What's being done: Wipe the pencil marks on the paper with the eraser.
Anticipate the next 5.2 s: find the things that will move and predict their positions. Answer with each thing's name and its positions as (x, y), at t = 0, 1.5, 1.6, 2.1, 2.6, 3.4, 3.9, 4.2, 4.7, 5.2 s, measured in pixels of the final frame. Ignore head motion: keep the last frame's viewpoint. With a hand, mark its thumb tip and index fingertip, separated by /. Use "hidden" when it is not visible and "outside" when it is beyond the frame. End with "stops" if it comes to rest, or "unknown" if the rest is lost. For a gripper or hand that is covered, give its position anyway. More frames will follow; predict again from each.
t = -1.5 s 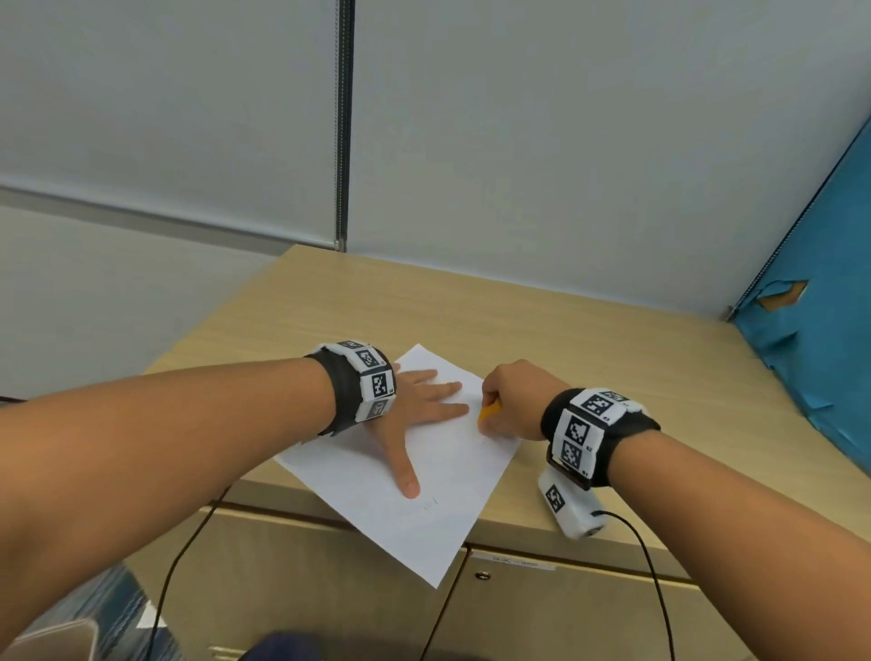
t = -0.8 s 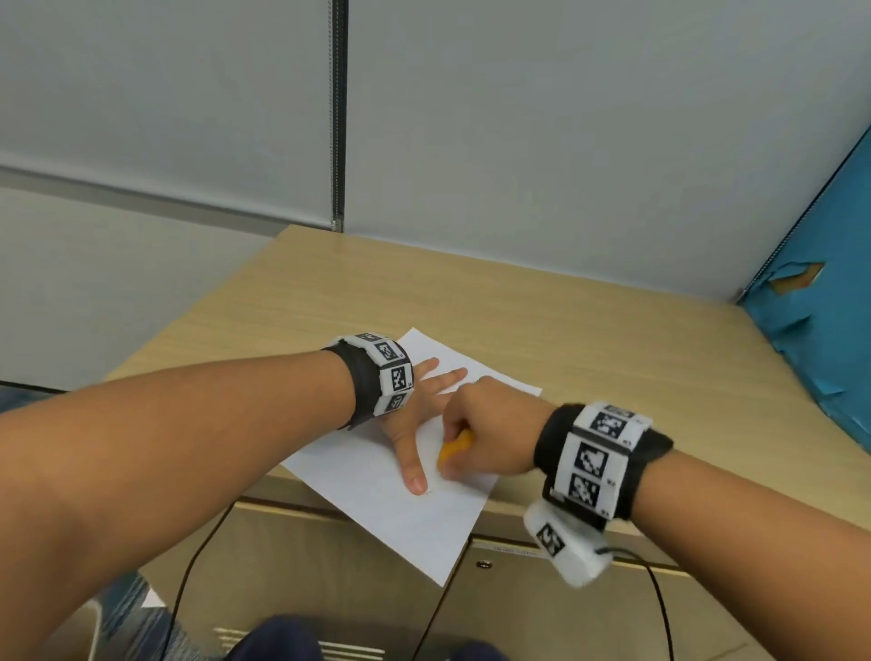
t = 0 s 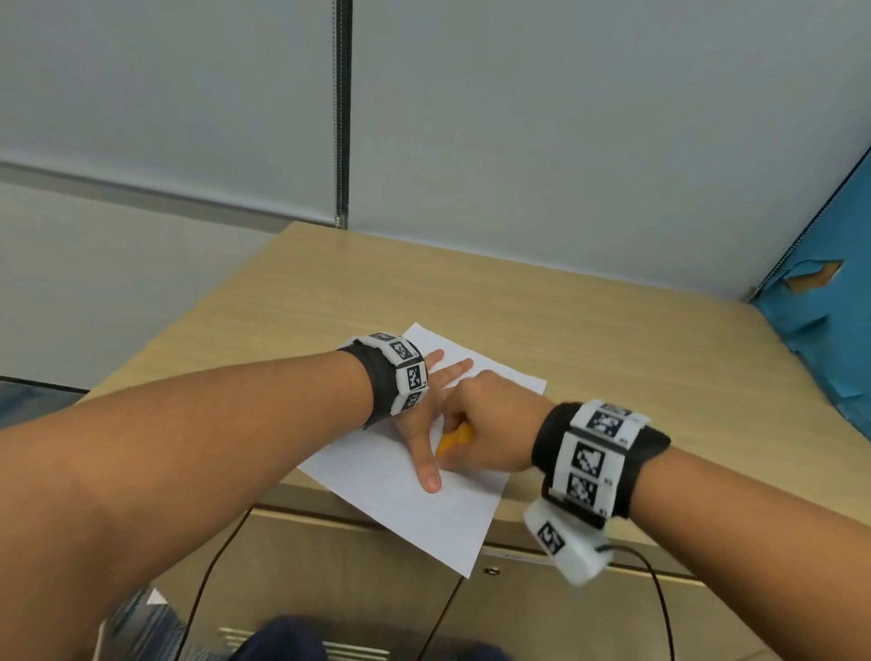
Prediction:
white sheet of paper: (427, 442) (431, 439) (431, 441) (429, 442) (459, 429) (458, 436) (451, 437) stops
orange eraser: (453, 439) (475, 399) (472, 405) (451, 438) (491, 388) (501, 403) (458, 446) (453, 450) (467, 422) (467, 410)
left hand: (430, 488)/(478, 383) (439, 495)/(483, 386) (439, 494)/(481, 382) (428, 487)/(477, 384) (439, 464)/(447, 366) (437, 481)/(474, 378) (434, 483)/(475, 383) (435, 484)/(474, 382) (433, 488)/(476, 383) (433, 497)/(477, 389)
right hand: (445, 454)/(457, 445) (471, 403)/(486, 404) (471, 395)/(480, 396) (442, 446)/(448, 428) (489, 394)/(486, 385) (492, 409)/(506, 407) (455, 455)/(470, 443) (453, 456)/(470, 449) (466, 420)/(477, 420) (464, 413)/(480, 411)

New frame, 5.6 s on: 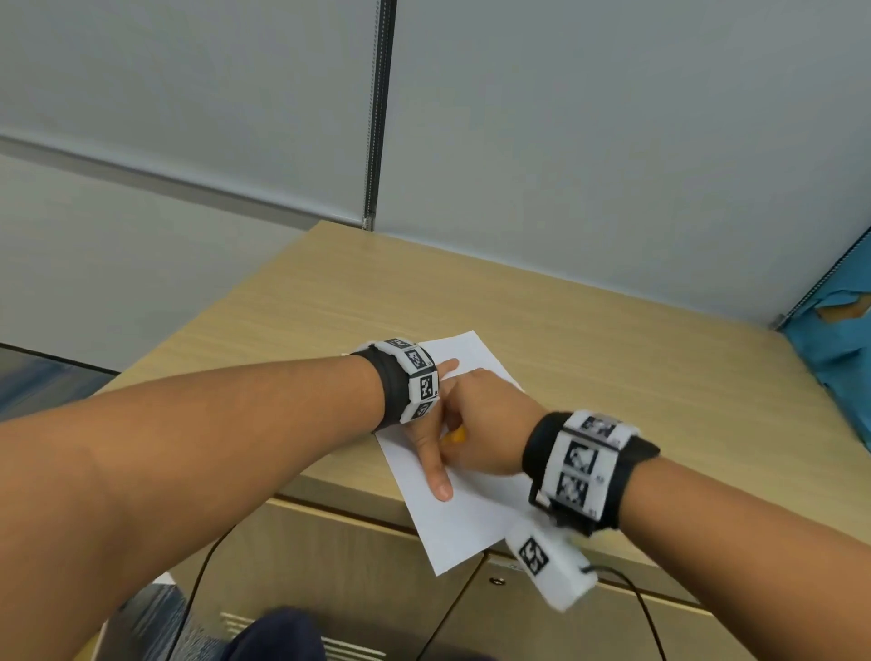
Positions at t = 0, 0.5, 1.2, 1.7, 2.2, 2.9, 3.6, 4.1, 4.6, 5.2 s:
white sheet of paper: (461, 446) (464, 444) (467, 436) (474, 467) (458, 456) stops
orange eraser: (456, 436) (461, 421) (490, 407) (500, 423) (488, 428) (427, 425) (430, 447) (437, 417) (440, 400) (438, 414)
left hand: (440, 487)/(476, 400) (443, 495)/(479, 398) (412, 453)/(457, 375) (443, 446)/(451, 373) (415, 473)/(440, 378) (404, 464)/(447, 386) (403, 467)/(453, 377) (405, 473)/(454, 376) stops
right hand: (448, 443)/(458, 435) (456, 423)/(462, 420) (483, 414)/(492, 409) (488, 431)/(497, 425) (477, 437)/(489, 435) (416, 447)/(427, 435) (421, 473)/(428, 459) (426, 436)/(435, 425) (430, 410)/(442, 405) (427, 428)/(441, 421)

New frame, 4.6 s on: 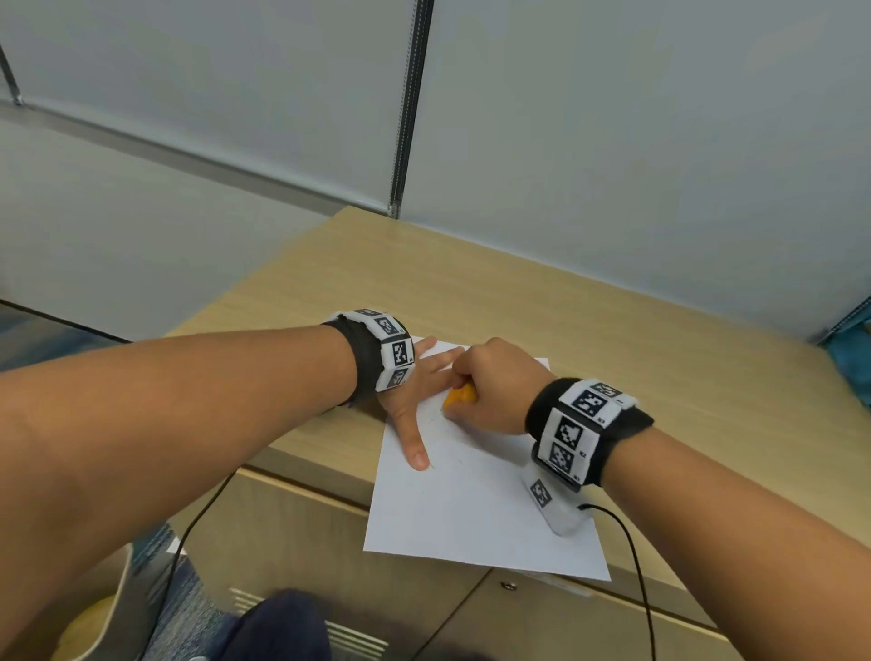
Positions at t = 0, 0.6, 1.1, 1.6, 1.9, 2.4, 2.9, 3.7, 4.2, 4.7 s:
orange eraser: (460, 397) (457, 411) (475, 370) (515, 419) (509, 403) (459, 422) (466, 404) (471, 391) (465, 414) (523, 425)
left hand: (419, 465)/(470, 377) (422, 470)/(473, 371) (422, 471)/(472, 362) (439, 469)/(455, 359) (433, 517)/(439, 429) (427, 468)/(464, 374) (426, 471)/(464, 377) (426, 472)/(464, 375) (426, 472)/(462, 373) (464, 486)/(444, 388)
right hand: (449, 406)/(462, 402) (445, 425)/(460, 418) (466, 374)/(486, 371) (515, 429)/(528, 428) (503, 416)/(506, 405) (443, 435)/(450, 419) (457, 409)/(475, 406) (461, 399)/(479, 399) (454, 425)/(471, 416) (523, 434)/(532, 427)

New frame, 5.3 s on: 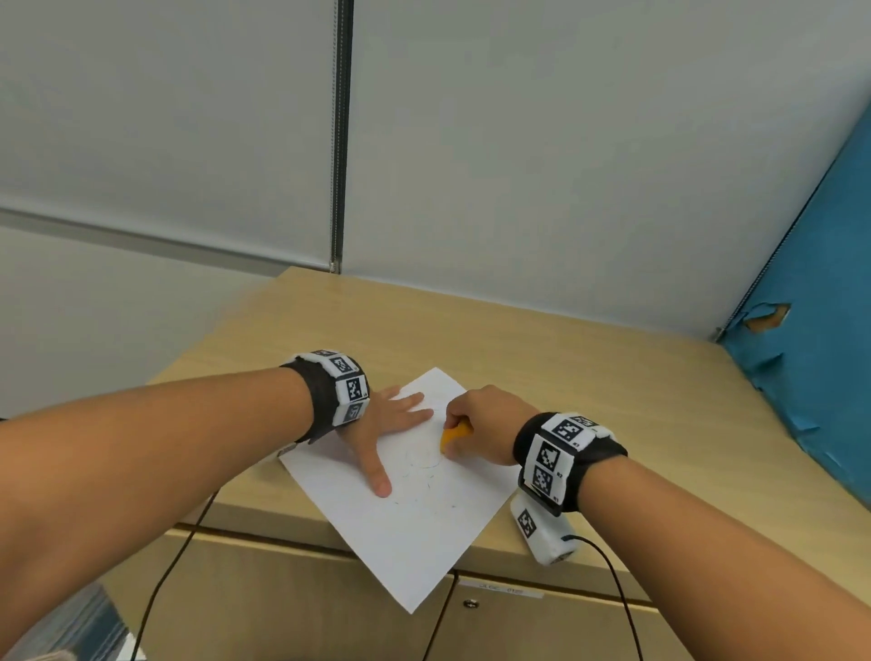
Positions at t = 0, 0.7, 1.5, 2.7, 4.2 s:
orange eraser: (455, 435) (410, 451) (416, 443) (426, 461) (435, 454)
left hand: (385, 487)/(428, 402) (387, 501)/(423, 422) (388, 503)/(426, 415) (389, 504)/(428, 411) (415, 512)/(450, 425)
right hand: (447, 443)/(452, 435) (405, 459)/(422, 452) (409, 451)/(423, 448) (415, 478)/(430, 468) (430, 460)/(444, 455)

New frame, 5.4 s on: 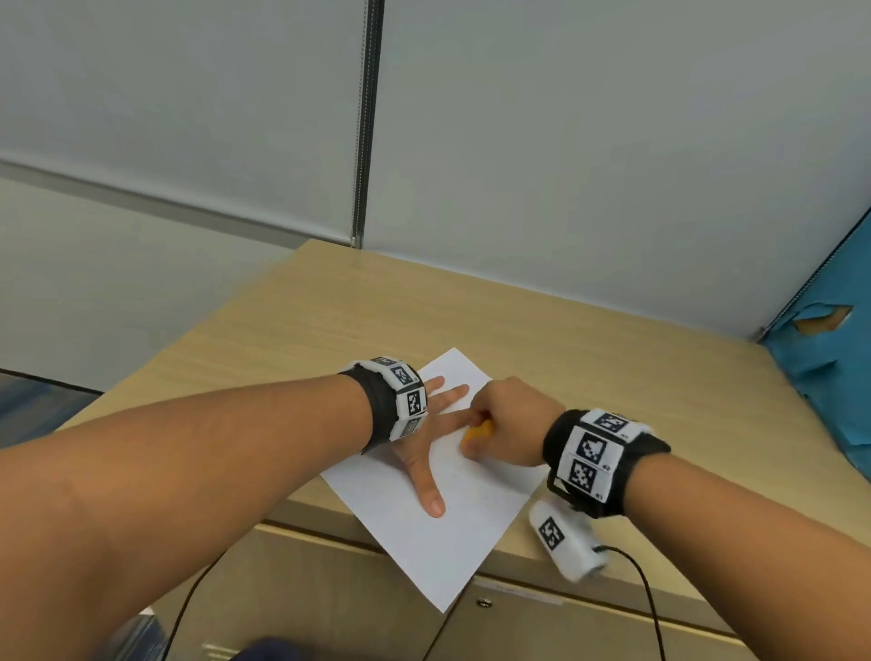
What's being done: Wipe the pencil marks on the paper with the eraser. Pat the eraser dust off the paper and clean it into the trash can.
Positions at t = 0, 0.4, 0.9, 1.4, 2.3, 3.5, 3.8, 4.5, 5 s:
white sheet of paper: (445, 467) (446, 467) (444, 465) (442, 464) (443, 467) (416, 460) (416, 460) (421, 460) (424, 466)
orange eraser: (478, 433) (453, 454) (493, 422) hidden hidden (473, 462) (471, 464) (557, 471) (614, 476)
left hand: (432, 507)/(479, 408) (432, 509)/(471, 416) (439, 507)/(477, 406) (433, 479)/(425, 402) (433, 572)/(466, 457) (451, 506)/(478, 415) (451, 506)/(477, 415) (449, 503)/(478, 409) (475, 477)/(500, 448)
right hand: (460, 448)/(478, 445) (450, 459)/(461, 457) (481, 427)/(500, 426) (477, 425)/(498, 417) (497, 394)/(518, 408) (462, 478)/(468, 464) (462, 482)/(470, 470) (521, 412)/(539, 423) (593, 471)/(604, 458)

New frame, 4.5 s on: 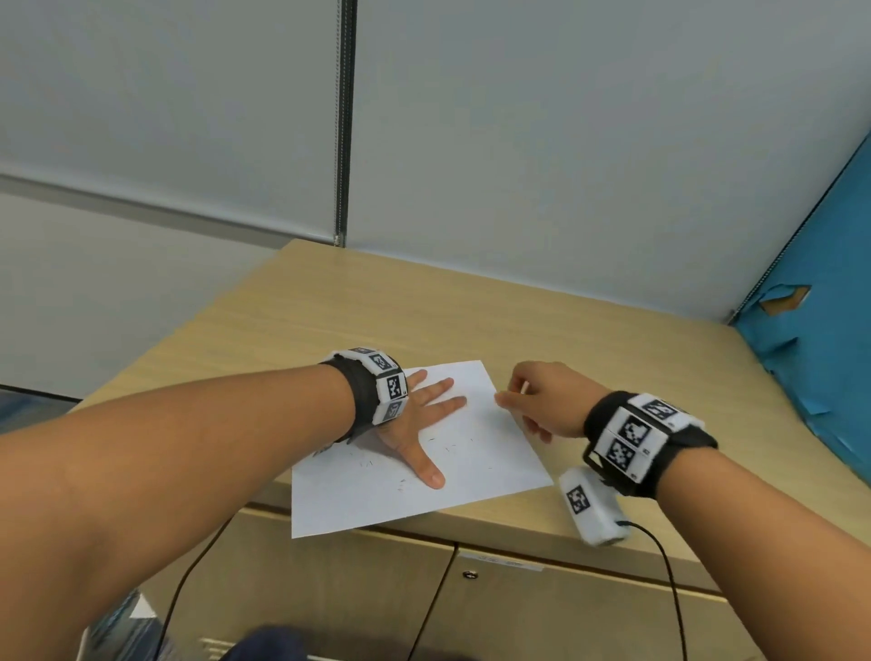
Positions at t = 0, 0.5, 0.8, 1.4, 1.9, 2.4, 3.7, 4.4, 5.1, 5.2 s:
white sheet of paper: (406, 444) (406, 446) (400, 442) (318, 468) (205, 491) (59, 645) outside outside outside outside
orange eraser: (530, 444) (583, 446) (583, 454) (582, 471) (582, 471) hidden hidden hidden hidden hidden
left hand: (432, 482)/(460, 394) (454, 453)/(478, 428) (340, 418)/(345, 431) (221, 494)/(227, 459) (8, 575)/(76, 487) outside outside outside outside outside
right hand: (498, 394)/(516, 403) (567, 446)/(578, 434) (496, 467)/(512, 452) (419, 497)/(435, 469) (366, 483)/(342, 521) (171, 640)/(153, 616) outside outside (59, 658)/(24, 652) (61, 649)/(25, 649)

